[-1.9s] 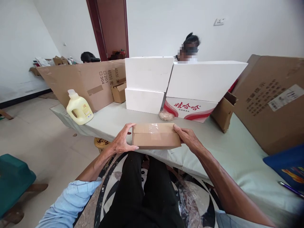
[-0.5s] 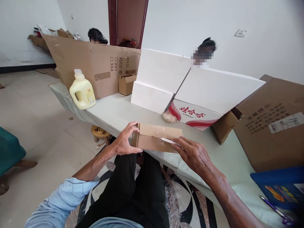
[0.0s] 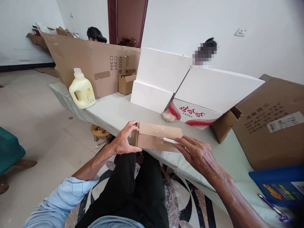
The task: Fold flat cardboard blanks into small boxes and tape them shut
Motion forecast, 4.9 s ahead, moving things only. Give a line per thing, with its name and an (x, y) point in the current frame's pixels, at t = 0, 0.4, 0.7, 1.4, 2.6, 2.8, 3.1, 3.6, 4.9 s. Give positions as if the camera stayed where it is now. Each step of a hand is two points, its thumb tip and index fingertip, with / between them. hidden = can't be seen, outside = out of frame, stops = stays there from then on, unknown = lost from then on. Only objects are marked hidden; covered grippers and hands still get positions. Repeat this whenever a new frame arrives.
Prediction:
small brown cardboard box: (157, 137) (156, 138) (156, 138) (157, 138) (158, 142) (157, 142) (157, 144) (156, 146) (158, 147)
white-handled craft knife: (171, 141) (168, 139) (170, 140) (169, 142) (178, 144) (200, 150) (191, 156) hidden (189, 155)
strip of clear tape: (159, 135) (159, 135) (159, 135) (159, 135) (159, 135) (159, 135) (159, 135) (159, 135) (186, 123)
left hand: (139, 149)/(139, 132) (139, 149)/(139, 133) (139, 149)/(138, 133) (140, 150)/(141, 132) (138, 154)/(140, 130) (135, 154)/(136, 133) (133, 156)/(133, 139) (134, 158)/(134, 141) (133, 155)/(143, 141)
right hand: (176, 144)/(174, 143) (174, 142)/(174, 144) (176, 143)/(177, 146) (175, 145)/(175, 146) (184, 148)/(182, 145) (200, 154)/(199, 152) (194, 157)/(194, 158) (170, 147)/(166, 139) (188, 120)/(187, 125)

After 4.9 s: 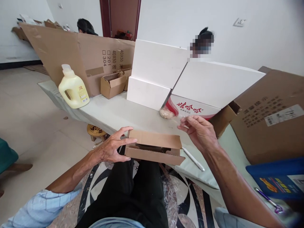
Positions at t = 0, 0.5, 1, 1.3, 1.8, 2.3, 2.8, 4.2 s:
small brown cardboard box: (154, 148) (155, 143) (159, 139) (160, 139) (157, 142) (148, 146) (147, 147) (198, 139)
strip of clear tape: (183, 121) (174, 112) (164, 113) hidden hidden hidden hidden hidden
left hand: (128, 156)/(138, 141) (127, 151)/(137, 139) (129, 151)/(140, 139) (132, 151)/(138, 132) (131, 152)/(134, 136) (123, 150)/(139, 133) (122, 153)/(138, 134) (142, 125)/(137, 115)
right hand: (185, 118)/(185, 123) (177, 114)/(175, 116) (166, 115)/(166, 113) (163, 121)/(165, 113) (185, 134)/(180, 134) (159, 157)/(157, 142) (156, 158)/(154, 138) (217, 172)/(217, 185)

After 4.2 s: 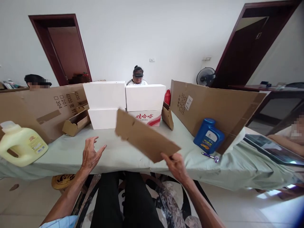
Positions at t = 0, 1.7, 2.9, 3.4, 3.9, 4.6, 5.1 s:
small brown cardboard box: (145, 136) (171, 115) stops
small brown cardboard box: (76, 124) (76, 124) (76, 124) (78, 118) (78, 137) (123, 155) (125, 159)
left hand: (105, 145)/(99, 138) (114, 163)/(113, 164) (80, 138)/(77, 129) (75, 128)/(75, 127) (74, 154)/(74, 155) (96, 162)/(93, 162) (97, 182)/(99, 155)
right hand: (162, 153)/(168, 162) (175, 132)/(176, 131) unknown

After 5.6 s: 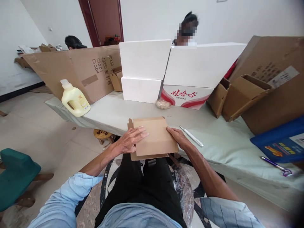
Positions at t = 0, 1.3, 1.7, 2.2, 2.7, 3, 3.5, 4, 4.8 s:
small brown cardboard box: (153, 137) (150, 132) (157, 129) (155, 124) (152, 126) (152, 129) (148, 130) (147, 130) (142, 121)
strip of clear tape: hidden hidden (155, 121) (155, 121) (155, 121) (155, 121) (154, 124) (151, 134) (182, 108)
left hand: (133, 143)/(150, 133) (134, 135)/(141, 131) (139, 134)/(142, 115) (138, 133)/(138, 105) (140, 134)/(141, 118) (141, 136)/(143, 119) (141, 138)/(143, 118) (142, 137)/(142, 118) (132, 131)/(134, 116)
right hand: (165, 126)/(164, 132) (166, 150)/(167, 128) (174, 119)/(171, 119) (167, 111)/(167, 114) (174, 112)/(169, 108) (161, 126)/(159, 115) (155, 124)/(155, 124) (159, 137)/(152, 138) (184, 109)/(182, 111)

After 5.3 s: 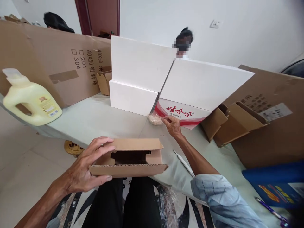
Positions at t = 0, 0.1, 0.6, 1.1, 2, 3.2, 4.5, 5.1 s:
small brown cardboard box: (131, 158) (131, 157) (133, 159) (132, 161) (132, 160) (130, 179) (127, 185) outside
left hand: (109, 169)/(116, 148) (108, 168)/(116, 147) (109, 169)/(118, 147) (109, 170)/(118, 148) (112, 170)/(113, 138) (92, 200)/(118, 167) (119, 145)/(102, 124) (125, 157)/(121, 148)
right hand: (162, 118)/(163, 121) (161, 117)/(161, 120) (159, 119)/(162, 116) (156, 120)/(155, 115) (169, 146)/(159, 135) (154, 205)/(151, 198) (163, 212)/(153, 201) outside

